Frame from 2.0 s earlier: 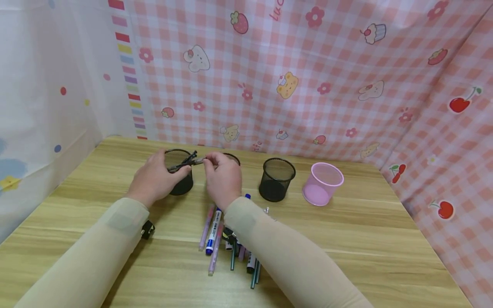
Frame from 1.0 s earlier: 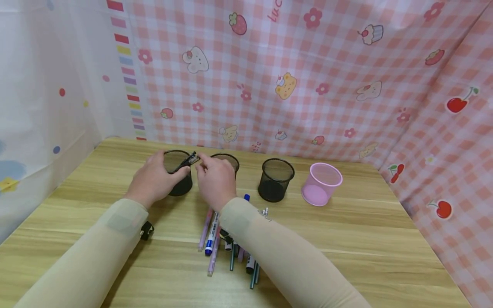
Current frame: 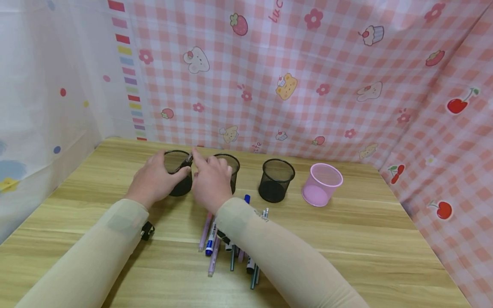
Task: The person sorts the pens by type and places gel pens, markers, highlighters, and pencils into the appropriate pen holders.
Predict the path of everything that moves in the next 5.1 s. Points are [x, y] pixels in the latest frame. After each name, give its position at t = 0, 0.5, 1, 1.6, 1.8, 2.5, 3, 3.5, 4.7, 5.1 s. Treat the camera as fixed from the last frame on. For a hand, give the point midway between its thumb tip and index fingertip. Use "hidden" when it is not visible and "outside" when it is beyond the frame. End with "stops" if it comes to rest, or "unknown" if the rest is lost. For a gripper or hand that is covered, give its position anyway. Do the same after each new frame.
right hand: [195, 159] [196, 163] [215, 163] [235, 189] [235, 196] [237, 206] [237, 207] [238, 209] [238, 214] [237, 214]

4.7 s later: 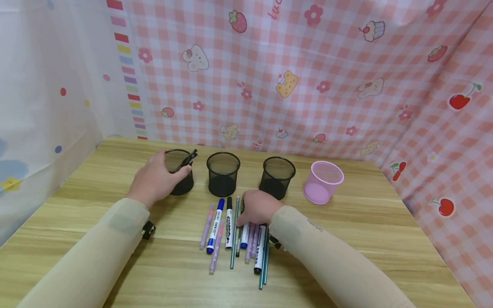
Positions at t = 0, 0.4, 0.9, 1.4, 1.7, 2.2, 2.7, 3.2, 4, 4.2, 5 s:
black gel pen with clear barrel: [239, 229] [239, 229] [240, 229] [240, 226] [241, 220] [240, 213] [239, 205] [238, 198] [228, 183] [227, 179] [223, 163]
right hand: [239, 212] [238, 212] [240, 213] [240, 208] [239, 194] [239, 186] [241, 179] [242, 174] [241, 162] [242, 160] [243, 151]

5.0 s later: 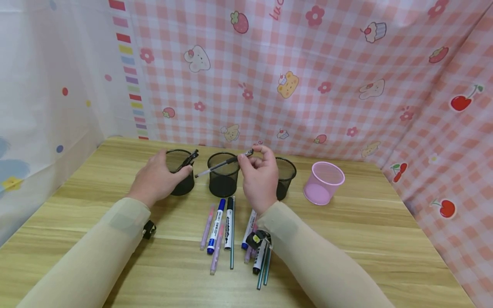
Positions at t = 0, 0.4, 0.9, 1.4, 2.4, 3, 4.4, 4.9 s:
black gel pen with clear barrel: [224, 163] [222, 156] [215, 154] [206, 154] [191, 161] stops
right hand: [244, 151] [242, 148] [233, 146] [223, 147] [206, 153] [202, 155] [195, 163] [207, 162]

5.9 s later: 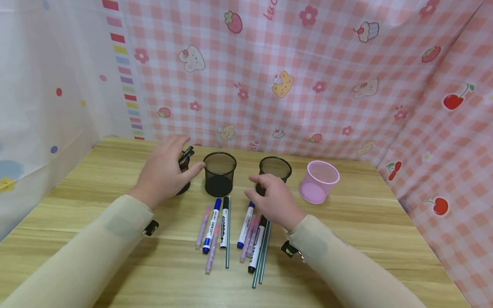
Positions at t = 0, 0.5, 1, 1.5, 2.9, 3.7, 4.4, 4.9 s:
green pencil with eraser: [266, 246] [266, 246] [266, 246] [266, 246] [276, 245] [281, 248] [284, 249] [286, 243]
left hand: [198, 150] [227, 161] [232, 164] [228, 162] [222, 159] unknown
right hand: [245, 183] [255, 193] [266, 199] [270, 208] [268, 213] [270, 217] [270, 216] [271, 207]

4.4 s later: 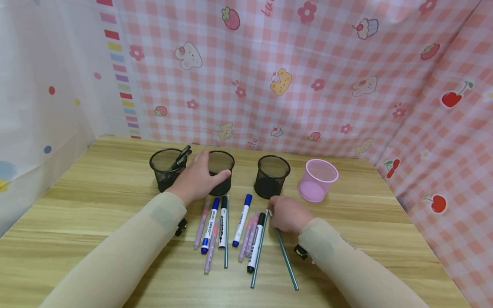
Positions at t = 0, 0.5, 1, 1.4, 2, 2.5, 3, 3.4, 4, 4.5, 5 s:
green pencil with eraser: [283, 248] [285, 242] [275, 220] [270, 201] [270, 180] [270, 169] [268, 158] [264, 154] [250, 159] [242, 162] [237, 164]
right hand: [269, 216] [270, 207] [273, 184] [281, 170] [290, 159] [294, 152] [295, 145] [288, 143] [271, 147] [260, 151] [254, 155]

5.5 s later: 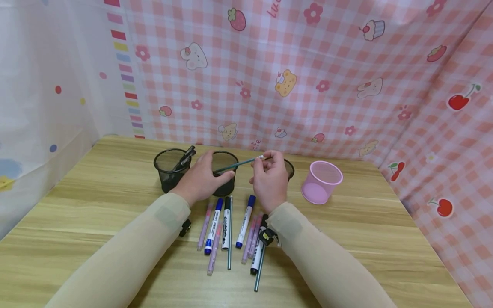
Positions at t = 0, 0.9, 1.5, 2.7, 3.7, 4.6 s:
green pencil with eraser: [263, 254] [263, 254] [263, 254] [263, 254] [263, 250] [275, 251]
right hand: [258, 156] [257, 155] [260, 161] [266, 212] [263, 218] [268, 217]

